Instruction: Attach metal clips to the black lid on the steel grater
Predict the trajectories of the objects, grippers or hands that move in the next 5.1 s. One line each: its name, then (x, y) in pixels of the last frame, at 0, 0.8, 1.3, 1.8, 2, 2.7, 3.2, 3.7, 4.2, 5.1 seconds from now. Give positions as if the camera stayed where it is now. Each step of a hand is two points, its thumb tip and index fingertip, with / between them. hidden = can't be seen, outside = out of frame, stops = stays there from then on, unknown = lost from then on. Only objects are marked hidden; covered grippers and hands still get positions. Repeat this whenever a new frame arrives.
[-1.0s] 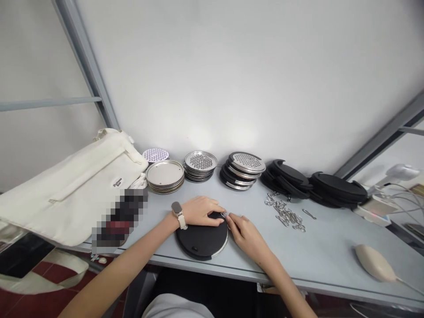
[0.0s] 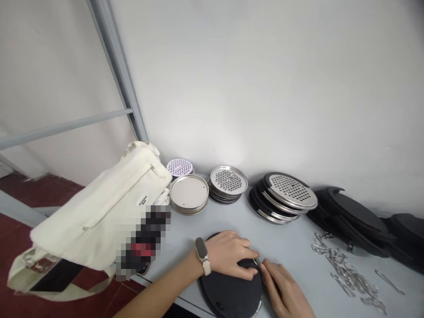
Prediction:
small silver metal clip: (258, 262) (258, 261) (259, 264) (260, 266) (260, 267) (259, 267) (261, 266) (259, 268) (264, 272) (260, 271)
left hand: (256, 276)/(257, 260) (255, 274)/(260, 259) (255, 275)/(259, 262) (257, 278)/(260, 267) stops
right hand: (261, 271)/(257, 275) (262, 269)/(257, 275) (263, 271)/(259, 282) (264, 273)/(259, 281) (263, 274)/(259, 281) (265, 273)/(256, 279) (264, 272)/(260, 283) (264, 275)/(265, 289) (266, 274)/(271, 291) (265, 277)/(266, 291)

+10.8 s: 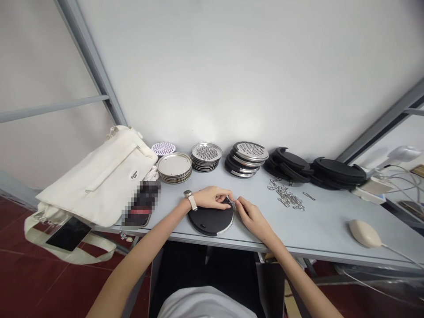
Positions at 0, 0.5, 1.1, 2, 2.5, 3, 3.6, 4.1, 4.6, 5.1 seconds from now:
left hand: (230, 208)/(233, 204) (230, 208)/(232, 203) (229, 208)/(231, 203) (230, 208)/(228, 202) (229, 206)/(228, 203) (231, 201)/(231, 203) (225, 199)/(225, 200) (227, 199)/(226, 201) (229, 203)/(231, 201) (230, 205)/(234, 199)

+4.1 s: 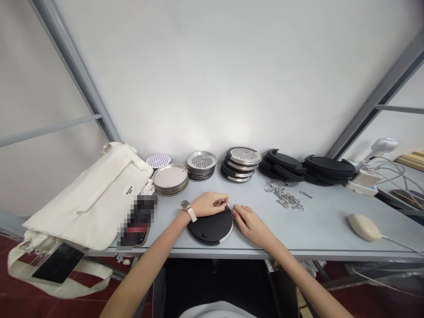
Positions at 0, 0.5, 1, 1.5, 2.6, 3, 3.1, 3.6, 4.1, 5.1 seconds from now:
left hand: (225, 207)/(224, 208) (228, 210)/(230, 208) (229, 212)/(233, 205) (228, 213)/(233, 205) (229, 213)/(231, 205) (229, 213)/(232, 205) (229, 213)/(231, 206) (229, 213)/(231, 206) (227, 213)/(232, 207) (227, 207)/(228, 202)
right hand: (234, 212)/(236, 220) (234, 211)/(236, 220) (234, 211)/(236, 220) (233, 212)/(237, 222) (233, 212)/(236, 222) (233, 212)/(236, 222) (233, 212)/(236, 222) (233, 211)/(237, 221) (233, 212)/(236, 221) (231, 204)/(231, 211)

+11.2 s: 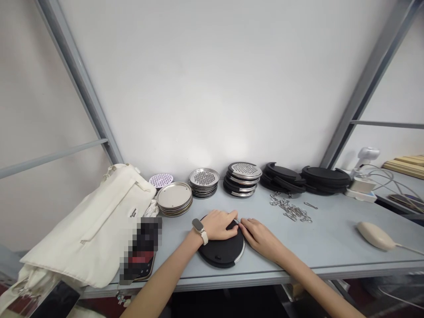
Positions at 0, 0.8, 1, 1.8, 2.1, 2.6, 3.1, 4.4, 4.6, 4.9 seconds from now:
small silver metal clip: (238, 222) (239, 222) (239, 222) (239, 221) (239, 221) (243, 213) (192, 242) (237, 219) stops
left hand: (237, 227)/(235, 220) (237, 227)/(237, 225) (237, 227)/(236, 225) (237, 226)/(237, 223) (238, 226)/(238, 221) (222, 190)/(226, 209) (211, 184)/(216, 198) (238, 226)/(237, 220) stops
right hand: (241, 225)/(243, 234) (241, 225)/(241, 232) (240, 225)/(241, 233) (241, 225)/(242, 233) (242, 225)/(243, 234) (246, 221)/(246, 229) (201, 245)/(192, 250) (240, 223)/(241, 233) stops

